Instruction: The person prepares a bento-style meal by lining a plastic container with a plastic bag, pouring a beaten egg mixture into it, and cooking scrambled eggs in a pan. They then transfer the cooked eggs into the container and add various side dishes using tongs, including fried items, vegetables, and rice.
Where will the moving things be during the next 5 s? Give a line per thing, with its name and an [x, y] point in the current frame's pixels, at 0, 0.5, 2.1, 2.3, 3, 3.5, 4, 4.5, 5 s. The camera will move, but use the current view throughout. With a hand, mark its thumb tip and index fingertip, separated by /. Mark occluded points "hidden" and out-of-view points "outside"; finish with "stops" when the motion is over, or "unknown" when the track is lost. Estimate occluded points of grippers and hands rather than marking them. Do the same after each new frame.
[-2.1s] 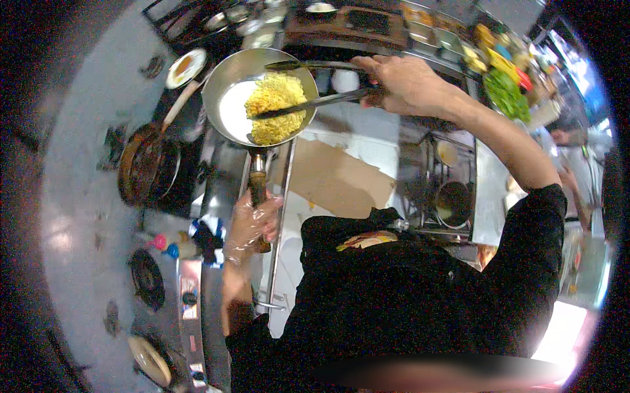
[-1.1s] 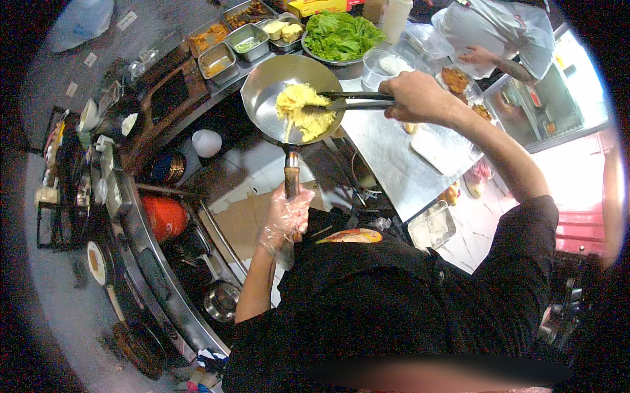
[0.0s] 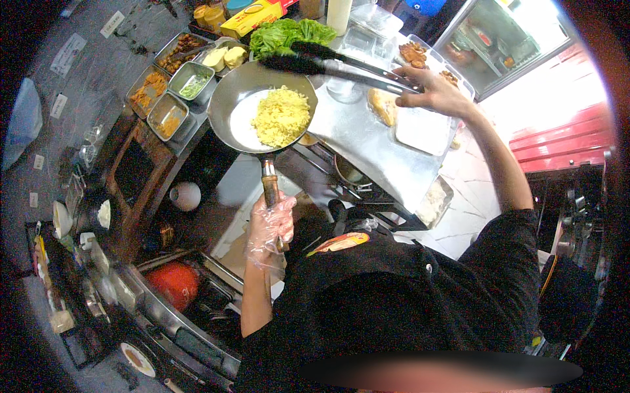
metal saucepan with wooden handle: [262, 108] [248, 120] [307, 57] [310, 60] [318, 58] [323, 56] [318, 55] stops
long black-tipped tongs: [345, 69] [324, 64] [399, 69] [401, 78] [397, 79] [377, 68] [393, 68] [397, 79] [396, 69]
clump of yellow noodles: [282, 117] [258, 133] [329, 75] [330, 80] [327, 79] [338, 78] [340, 78] [345, 85] [349, 87]
left hand: [292, 199]/[284, 197] [288, 202]/[279, 202] [324, 139]/[312, 135] [324, 140]/[315, 141] [327, 141]/[318, 135] [330, 141]/[322, 140] [318, 138]/[313, 130] stops
right hand: [395, 102]/[391, 78] [345, 89]/[354, 74] [434, 81]/[431, 66] [434, 90]/[433, 77] [429, 86]/[429, 74] [411, 73]/[411, 61] [426, 73]/[423, 64] [431, 79]/[427, 74] [434, 70]/[433, 65]

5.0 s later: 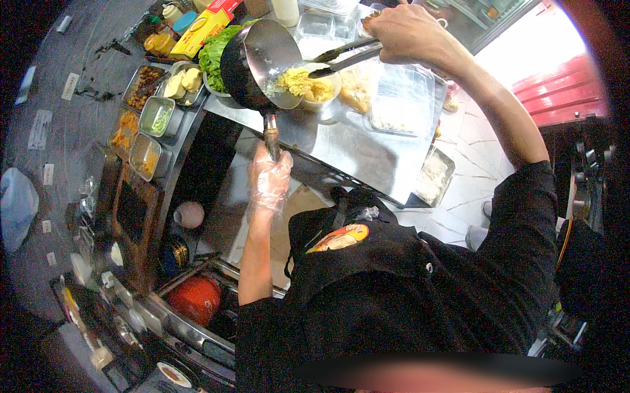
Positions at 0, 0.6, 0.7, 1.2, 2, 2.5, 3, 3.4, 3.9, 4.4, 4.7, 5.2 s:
metal saucepan with wooden handle: [262, 66] [275, 61] [279, 60] [279, 58] [286, 58] [285, 58] [285, 59] [274, 57] [272, 61] [283, 57] stops
long black-tipped tongs: [346, 56] [315, 65] [322, 66] [356, 67] [342, 42] [353, 62] [353, 76] [364, 80] [339, 94] [343, 37] [350, 34] [349, 68]
clump of yellow noodles: [306, 84] [319, 91] stops
right hand: [392, 46]/[391, 39] [348, 56]/[346, 49] [359, 59]/[356, 52] [395, 64]/[392, 58] [381, 45]/[383, 40] [387, 65]/[385, 57] [390, 84]/[390, 76] [403, 86]/[400, 79] [362, 115]/[364, 104] [383, 57]/[375, 42] [384, 50]/[374, 36] [381, 85]/[375, 68]

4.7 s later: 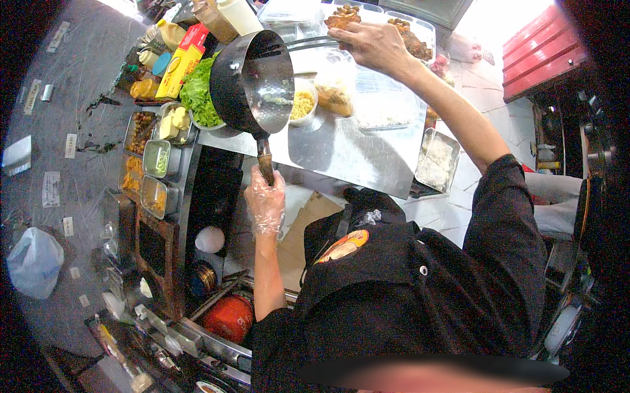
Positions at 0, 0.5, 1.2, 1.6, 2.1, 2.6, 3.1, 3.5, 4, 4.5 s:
metal saucepan with wooden handle: [252, 83] [254, 85] [252, 89] [257, 91] [259, 84] [243, 86] [215, 122] [211, 161] [227, 313] outside
long black-tipped tongs: [307, 43] [317, 77] [310, 130] [318, 110] [325, 68] [332, 79] [316, 83] [315, 87] [291, 47] [244, 260]
left hand: [274, 171]/[263, 169] [276, 172]/[264, 168] [280, 178]/[267, 176] [277, 178]/[263, 172] [270, 169]/[259, 165] [262, 167]/[252, 164] [250, 204]/[241, 204] [264, 233]/[260, 234] [320, 316]/[318, 317] outside
right hand: [346, 49]/[331, 38] [352, 85]/[343, 70] [331, 156]/[330, 137] [347, 130]/[341, 110] [365, 72]/[346, 61] [373, 69]/[355, 64] [346, 71]/[345, 70] [346, 64]/[344, 60] [321, 64]/[310, 74] [276, 265]/[297, 256]

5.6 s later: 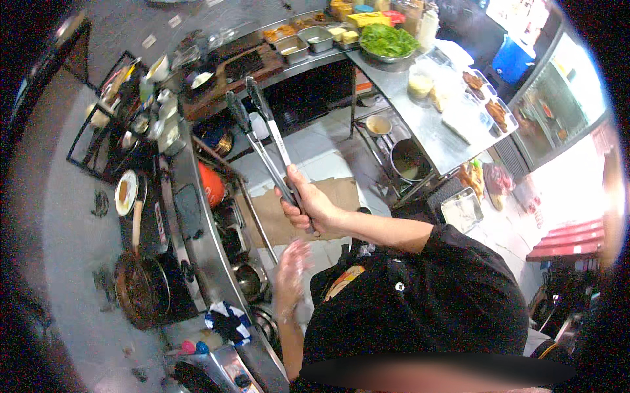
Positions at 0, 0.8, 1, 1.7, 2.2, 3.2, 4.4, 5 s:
long black-tipped tongs: [271, 147] [465, 64] [474, 73] [357, 13] [299, 23] [297, 20] [304, 27] [294, 27]
clump of yellow noodles: [420, 85] [420, 85] [420, 85] [309, 31] [254, 45] [260, 40] stops
round clear plastic tub: [421, 81] [421, 81] [412, 85] [310, 35] [254, 47] [260, 40] stops
portion of orange kimchi: hidden hidden hidden hidden hidden [274, 26] [259, 45] [259, 47]
left hand: [295, 261]/[295, 247] [404, 95]/[404, 101] [410, 97]/[409, 99] [296, 45]/[297, 48] [245, 62]/[245, 65] [252, 56]/[251, 58] [249, 50]/[250, 52] [249, 52]/[249, 54]
right hand: [295, 163]/[281, 194] [469, 73]/[449, 75] [480, 85]/[466, 87] [371, 21]/[378, 16] [308, 23]/[312, 21] [310, 15]/[312, 13] [315, 24]/[321, 22] [305, 23]/[308, 23]

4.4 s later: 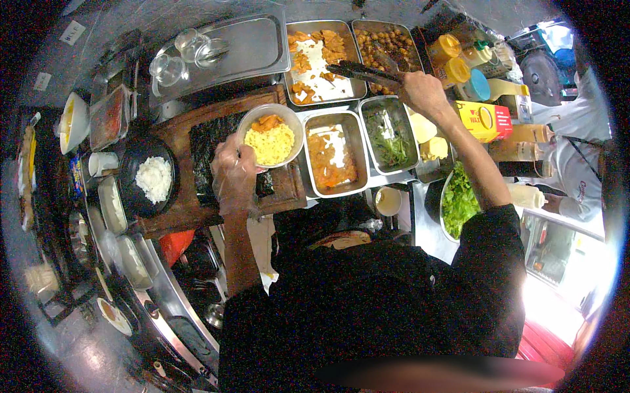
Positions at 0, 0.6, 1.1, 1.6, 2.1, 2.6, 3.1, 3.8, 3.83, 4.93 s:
long black-tipped tongs: [374, 75] [354, 54] [336, 47] [335, 49] [369, 60] [311, 114] [317, 119] [378, 91] [375, 91] [353, 95]
clump of yellow noodles: [270, 142] [273, 143] [270, 145] [271, 145] [268, 135] [279, 136] [283, 143] [277, 142] stops
portion of orange kimchi: [266, 124] [267, 125] [265, 128] [266, 127] [266, 117] [275, 115] [276, 122] [269, 125] stops
left hand: [243, 146]/[243, 138] [242, 148]/[240, 139] [241, 151]/[237, 142] [243, 150]/[241, 141] [243, 137]/[242, 131] [254, 133]/[254, 128] [257, 136]/[258, 130] [247, 141]/[248, 135] stops
right hand: [399, 88]/[412, 88] [380, 62]/[383, 62] [358, 51]/[361, 49] [360, 55]/[362, 56] [405, 78]/[403, 62] [385, 110]/[361, 89] [396, 120]/[375, 94] [410, 101]/[420, 92] [405, 102]/[417, 94] [413, 109]/[409, 89]

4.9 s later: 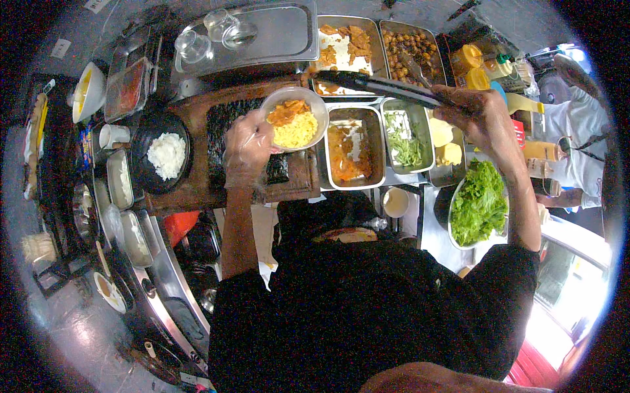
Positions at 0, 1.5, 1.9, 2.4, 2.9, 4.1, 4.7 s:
long black-tipped tongs: [389, 88] [379, 59] [399, 59] stops
clump of yellow noodles: [295, 129] [296, 132] [301, 123] [346, 105] [366, 84] [368, 82] [363, 79]
round clear plastic tub: [294, 119] [294, 124] [295, 114] [343, 95] [367, 74] stops
short steel tongs: [417, 70] [417, 70] [439, 83] [465, 60] [456, 67] [495, 57] [459, 67]
portion of orange kimchi: [287, 111] [293, 115] [296, 103] [342, 84] [364, 68] [362, 64] [361, 62]
portion of glazed baby potatoes: hidden hidden hidden hidden [424, 50] [382, 66] [379, 64]
left hand: [264, 123]/[267, 118] [265, 123]/[264, 121] [268, 107]/[264, 112] [313, 86]/[307, 80] [342, 64]/[339, 65] [342, 61]/[340, 56] [339, 61]/[337, 51]
right hand: [438, 111]/[435, 92] [374, 79]/[387, 66] [435, 98]/[441, 98] [458, 76]/[460, 74] [448, 85]/[449, 82] [489, 94]/[483, 88] [464, 84]/[465, 85]

